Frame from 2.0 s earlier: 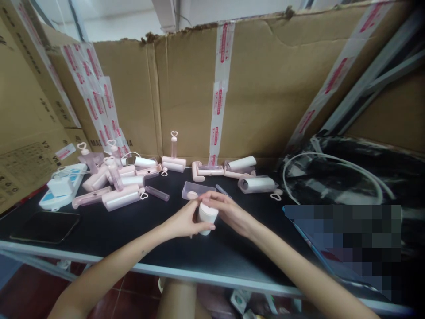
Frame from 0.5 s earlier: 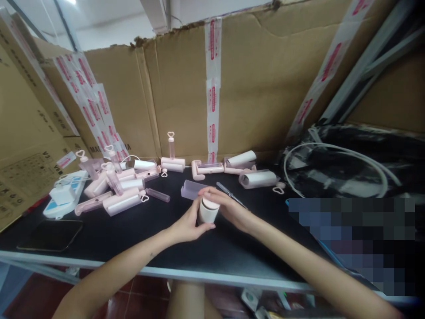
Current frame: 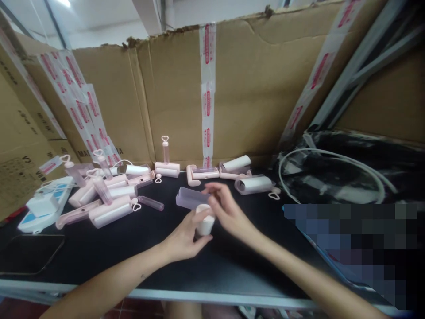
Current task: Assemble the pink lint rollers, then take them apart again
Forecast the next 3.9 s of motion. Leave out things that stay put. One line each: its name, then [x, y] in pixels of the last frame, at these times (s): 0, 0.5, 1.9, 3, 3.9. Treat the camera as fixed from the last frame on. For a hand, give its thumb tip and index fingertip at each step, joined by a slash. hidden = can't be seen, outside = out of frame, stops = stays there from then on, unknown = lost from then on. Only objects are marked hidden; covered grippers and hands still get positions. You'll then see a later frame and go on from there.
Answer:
white lint roll: [205, 222] [190, 207] [192, 214] [197, 232] [192, 214]
pink roller frame: [205, 175] [203, 174] [207, 209] [204, 250] [206, 206]
left hand: [210, 239]/[207, 208] [201, 219]/[181, 189] [209, 234]/[181, 189] [199, 264]/[208, 222] [204, 231]/[195, 195]
right hand: [212, 193]/[207, 184] [200, 165]/[199, 163] [205, 211]/[202, 203] [216, 229]/[220, 232] [201, 216]/[193, 197]

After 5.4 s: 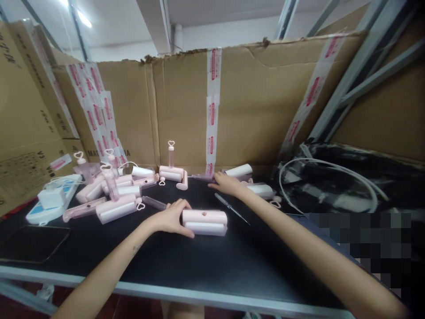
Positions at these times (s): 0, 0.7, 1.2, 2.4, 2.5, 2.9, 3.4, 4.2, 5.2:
white lint roll: [206, 228] [205, 228] [205, 227] [205, 228] [205, 227] [203, 229] [208, 229] [214, 229] [215, 235]
pink roller frame: [205, 216] [205, 216] [205, 217] [205, 217] [205, 218] [204, 218] [208, 218] [214, 218] [218, 223]
translucent purple roller cover: [206, 233] [205, 233] [205, 233] [205, 232] [205, 233] [203, 234] [208, 234] [215, 234] [215, 240]
translucent pink handle tube: [205, 178] [219, 190] [208, 197] [208, 203] [209, 203] [204, 203] [205, 198] [209, 205] [208, 201]
right hand: [208, 185]/[212, 182] [215, 176]/[218, 178] [204, 197]/[204, 195] [213, 207]/[204, 211] [214, 207]/[204, 212] [215, 194]/[213, 209] [190, 204]/[182, 200] [199, 190]/[217, 197] [234, 169]/[238, 172]

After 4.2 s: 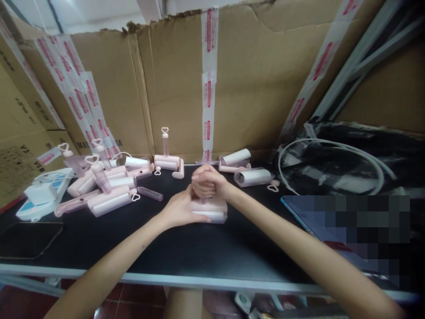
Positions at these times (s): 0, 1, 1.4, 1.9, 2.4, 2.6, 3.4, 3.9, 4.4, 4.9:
white lint roll: [211, 216] [213, 224] [210, 221] [210, 221] [212, 222] [211, 222] [207, 225] [210, 224] [212, 223] [201, 212]
pink roller frame: [211, 206] [216, 212] [214, 210] [213, 211] [214, 211] [214, 211] [209, 213] [214, 212] [214, 212] [202, 201]
translucent purple roller cover: [212, 221] [213, 228] [210, 227] [210, 227] [212, 227] [211, 228] [207, 232] [211, 229] [212, 230] [201, 217]
pink heart-loop handle cap: hidden hidden [215, 161] [210, 170] [210, 171] [209, 173] [211, 165] [210, 165] [209, 166] [207, 168]
left hand: [212, 220]/[202, 193] [210, 199]/[209, 192] [210, 199]/[209, 190] [211, 199]/[209, 191] [210, 197]/[209, 194] [210, 198]/[210, 195] [212, 161]/[209, 163] [209, 165]/[213, 168] [208, 165]/[212, 170] [165, 165]/[167, 165]
right hand: [193, 177]/[213, 184] [232, 154]/[237, 157] [208, 172]/[204, 162] [205, 164]/[206, 165] [206, 165]/[204, 168] [204, 166]/[201, 172] [203, 166]/[192, 159] [199, 172]/[187, 167] [199, 171]/[190, 167] [212, 214]/[206, 193]

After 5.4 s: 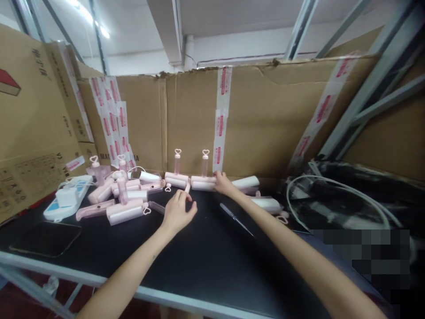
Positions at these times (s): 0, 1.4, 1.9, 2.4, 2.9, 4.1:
white lint roll: [267, 206] [215, 227] [243, 211] [249, 239] [238, 243] [237, 243]
translucent purple roller cover: [269, 212] [208, 229] [212, 219] [215, 213] stops
left hand: [192, 202]/[190, 201] [211, 236]/[206, 215] [205, 226]/[201, 207] [231, 255]/[219, 212] [231, 254]/[226, 233] [229, 255]/[223, 233]

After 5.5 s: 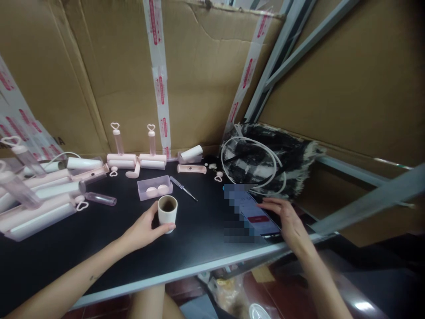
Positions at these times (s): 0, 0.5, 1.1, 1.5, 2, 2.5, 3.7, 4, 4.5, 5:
white lint roll: [167, 214] [167, 213] [164, 212] [156, 202] [143, 194] [150, 201] [147, 203] [137, 194] [149, 199] [149, 198]
round pink end cap: [163, 190] [163, 190] [163, 190] [161, 183] [158, 173] [156, 163] [142, 189] hidden hidden hidden
round pink end cap: [151, 192] [151, 192] [151, 192] hidden hidden hidden hidden hidden hidden [143, 186]
left hand: [173, 223]/[170, 204] [173, 224]/[170, 204] [170, 225]/[167, 201] [161, 209]/[158, 190] [148, 193]/[145, 182] [157, 202]/[155, 188] [148, 209]/[145, 182] [133, 178]/[153, 192] [157, 209]/[150, 187] [157, 208]/[153, 184]
right hand: [284, 209]/[257, 205] [285, 208]/[258, 205] [291, 199]/[270, 193] [189, 176]/[185, 175] [151, 181]/[153, 177] [150, 170]/[151, 167] [148, 198]/[139, 193] [143, 223]/[128, 223] [149, 176]/[149, 171] [144, 172]/[148, 179]

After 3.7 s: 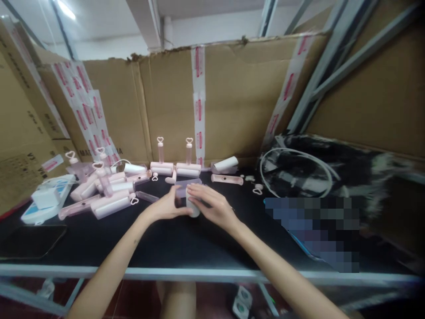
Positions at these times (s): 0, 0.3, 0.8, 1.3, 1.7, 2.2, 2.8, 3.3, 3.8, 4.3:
white lint roll: [192, 203] [185, 194] [190, 202] [190, 201] [190, 203] [190, 202] [190, 201] [181, 195] [182, 198] [186, 200]
round pink end cap: hidden hidden hidden [188, 188] [185, 193] [183, 192] [190, 192] [174, 180] [176, 184] hidden
pink roller frame: [228, 179] [228, 179] [228, 179] [228, 179] [228, 179] [228, 179] [228, 179] [224, 172] [194, 199] [197, 201]
left hand: [193, 208]/[187, 187] [181, 181]/[195, 195] [198, 211]/[191, 192] [198, 211]/[193, 190] [198, 211]/[192, 189] [199, 210]/[192, 186] [197, 210]/[187, 187] [187, 193]/[176, 179] [185, 186]/[178, 182] [195, 197]/[184, 181]
right hand: [195, 198]/[188, 192] [192, 217]/[182, 214] [187, 183]/[187, 179] [189, 177]/[191, 184] [189, 186]/[188, 186] [190, 194]/[182, 188] [201, 180]/[194, 175] [223, 173]/[225, 169] [193, 187]/[192, 183] [196, 188]/[195, 185]

